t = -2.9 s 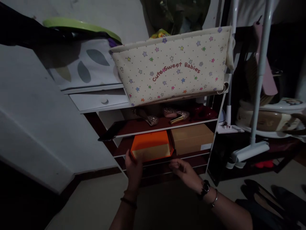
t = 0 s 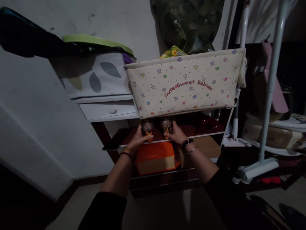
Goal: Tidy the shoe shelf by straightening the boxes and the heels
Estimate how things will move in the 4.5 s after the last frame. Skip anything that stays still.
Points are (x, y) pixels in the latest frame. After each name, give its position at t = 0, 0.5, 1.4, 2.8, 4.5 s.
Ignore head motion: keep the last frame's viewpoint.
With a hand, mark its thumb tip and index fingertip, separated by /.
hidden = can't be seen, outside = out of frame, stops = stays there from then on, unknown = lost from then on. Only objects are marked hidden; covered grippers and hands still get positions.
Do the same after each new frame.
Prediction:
dark red high heel: (215, 125) (215, 125) (215, 125) (215, 125) (198, 121)
left hand: (153, 135)/(147, 120) (154, 135)/(149, 124) (154, 135)/(149, 125) (201, 131)/(199, 120) unknown
right hand: (164, 134)/(167, 123) (162, 136)/(165, 122) (163, 136)/(164, 124) (222, 128)/(224, 124) (196, 125)/(197, 114)

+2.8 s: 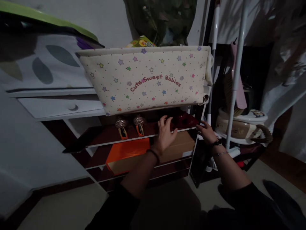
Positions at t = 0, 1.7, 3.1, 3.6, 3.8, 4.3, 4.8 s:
dark red high heel: (175, 122) hidden (159, 120) (159, 120) (159, 120) (160, 122) (160, 122)
dark red high heel: (189, 120) (174, 118) (171, 118) (170, 119) stops
right hand: (196, 124)/(198, 121) (172, 123)/(174, 111) (168, 126)/(169, 118) (167, 126)/(169, 117) (167, 127)/(173, 116) (173, 150)/(174, 142) (162, 167)/(166, 159)

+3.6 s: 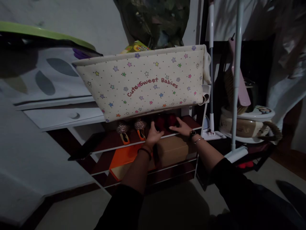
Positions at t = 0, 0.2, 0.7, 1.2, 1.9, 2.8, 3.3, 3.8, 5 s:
right hand: (169, 128)/(171, 119) (169, 129)/(174, 117) (175, 153)/(177, 144) (165, 170)/(169, 162) (180, 202)/(182, 141) (174, 176)/(182, 189) (166, 192)/(172, 205) (166, 184)/(171, 196) (177, 171)/(179, 175)

